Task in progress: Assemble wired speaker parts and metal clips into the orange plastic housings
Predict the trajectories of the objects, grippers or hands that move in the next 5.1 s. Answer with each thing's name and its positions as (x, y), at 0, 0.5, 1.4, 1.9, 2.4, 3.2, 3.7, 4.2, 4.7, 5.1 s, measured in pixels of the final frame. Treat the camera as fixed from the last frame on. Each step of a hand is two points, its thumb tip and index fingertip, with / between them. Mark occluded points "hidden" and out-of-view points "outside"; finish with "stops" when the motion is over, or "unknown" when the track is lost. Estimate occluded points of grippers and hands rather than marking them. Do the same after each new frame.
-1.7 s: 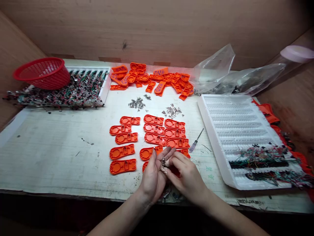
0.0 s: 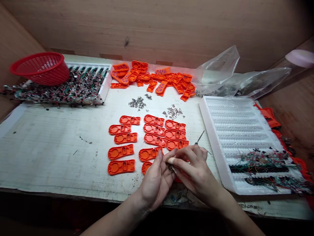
handful of small metal clips: (171, 168) (172, 167) (156, 152) (161, 154) stops
small metal clip: hidden (173, 161) (185, 144) (181, 145) stops
left hand: (163, 151)/(180, 149) (165, 151)/(179, 150) (157, 141)/(165, 136) (162, 139)/(172, 136) stops
right hand: (176, 165)/(169, 163) (178, 161)/(173, 161) (188, 146)/(187, 146) (184, 145)/(183, 147) (185, 146)/(183, 147) (187, 150)/(182, 146) (184, 146)/(180, 149) (186, 147)/(182, 149) (184, 146)/(180, 151) (185, 145)/(182, 149)

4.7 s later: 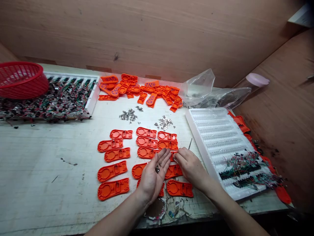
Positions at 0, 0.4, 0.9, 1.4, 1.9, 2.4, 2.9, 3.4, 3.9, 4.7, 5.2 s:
handful of small metal clips: (158, 169) (157, 169) (157, 168) (156, 169) (154, 164) (151, 159) (149, 154) (148, 152) (150, 157) (153, 157) (154, 158)
small metal clip: hidden hidden hidden hidden (167, 156) (175, 146) (174, 138) hidden hidden hidden hidden
small metal clip: hidden hidden hidden hidden hidden hidden hidden hidden (155, 148) (173, 143) (171, 145)
left hand: (157, 154)/(166, 149) (158, 153)/(165, 148) (156, 154)/(166, 149) (151, 151)/(167, 149) (166, 158)/(166, 158) (158, 148)/(162, 147) (150, 138)/(158, 133) (143, 134)/(158, 129) (147, 136)/(162, 134) (154, 142)/(162, 139) (154, 142)/(162, 139)
right hand: (178, 158)/(175, 163) (179, 157)/(177, 161) (179, 167)/(174, 164) (162, 166)/(158, 167) (175, 160)/(168, 157) (178, 148)/(174, 150) (179, 140)/(175, 139) (165, 143)/(162, 144) (161, 148)/(159, 151) (178, 144)/(175, 147) (173, 147)/(172, 149)

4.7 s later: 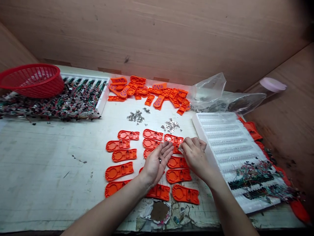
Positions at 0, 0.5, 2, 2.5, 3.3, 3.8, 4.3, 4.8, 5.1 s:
handful of small metal clips: (160, 160) (160, 160) (164, 156) (162, 159) (163, 148) stops
small metal clip: hidden hidden hidden (165, 154) (178, 139) (176, 140) (179, 139) (176, 139) (179, 139)
left hand: (161, 144)/(169, 142) (160, 144)/(169, 142) (157, 141)/(172, 141) (158, 141)/(174, 140) (154, 136)/(166, 134) stops
right hand: (185, 148)/(182, 150) (180, 150)/(178, 152) (177, 154)/(173, 154) (170, 155)/(169, 158) (184, 139)/(181, 140) (178, 140)/(177, 143) (181, 140)/(180, 142) (178, 140)/(177, 144) (181, 141)/(177, 143)

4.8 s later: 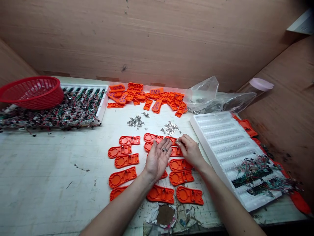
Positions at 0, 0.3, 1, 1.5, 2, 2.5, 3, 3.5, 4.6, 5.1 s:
handful of small metal clips: (164, 150) (164, 150) (168, 151) (155, 148) (142, 145) (142, 142) stops
small metal clip: hidden hidden hidden (161, 148) (155, 135) (155, 137) (155, 135) (157, 136) (156, 139) (157, 139)
left hand: (156, 140)/(167, 138) (156, 140)/(166, 138) (156, 141)/(170, 138) (160, 147)/(161, 147) (144, 134)/(149, 136) (136, 132)/(146, 130) stops
right hand: (179, 142)/(178, 146) (182, 143)/(178, 145) (175, 148)/(172, 149) (163, 147)/(165, 150) (157, 137)/(158, 141) (157, 137)/(157, 141) (158, 138)/(157, 142) (159, 137)/(159, 140) (158, 140)/(158, 145) (158, 139)/(159, 142)

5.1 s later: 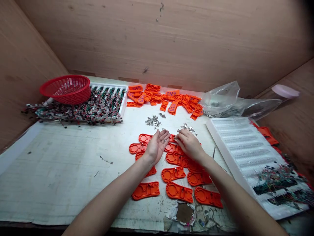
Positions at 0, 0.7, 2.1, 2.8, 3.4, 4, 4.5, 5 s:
small metal clip: hidden hidden (163, 142) (182, 160) (181, 161) (184, 163) (182, 161) (181, 161)
left hand: (158, 130)/(166, 129) (159, 131)/(167, 129) (156, 129)/(167, 130) (164, 149)/(174, 151) stops
right hand: (177, 139)/(177, 142) (176, 138)/(175, 143) (167, 141)/(165, 142) (185, 163)/(183, 165) (184, 161)/(182, 165) (186, 166)/(183, 166) (185, 161)/(185, 165) (184, 163)/(182, 166)

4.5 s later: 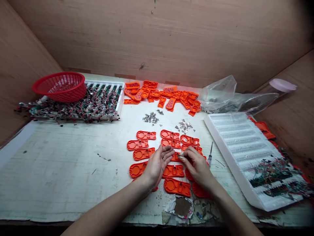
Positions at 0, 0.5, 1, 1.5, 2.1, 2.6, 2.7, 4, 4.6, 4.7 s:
small metal clip: hidden hidden hidden hidden hidden hidden hidden (170, 161) (179, 159) (179, 159)
left hand: (161, 146)/(170, 147) (161, 146)/(170, 147) (161, 146)/(170, 147) (161, 145)/(170, 146) (162, 147)/(171, 147) (162, 146)/(171, 147) (162, 146)/(171, 147) (161, 143)/(178, 143) (180, 160)/(180, 161) (179, 160)/(180, 161)
right hand: (182, 156)/(182, 160) (182, 158)/(179, 161) (180, 161)/(176, 164) (179, 158)/(177, 162) (181, 160)/(177, 162) (180, 157)/(178, 162) (180, 158)/(179, 163) (177, 159)/(174, 160) (184, 153)/(182, 159) (183, 154)/(182, 159)

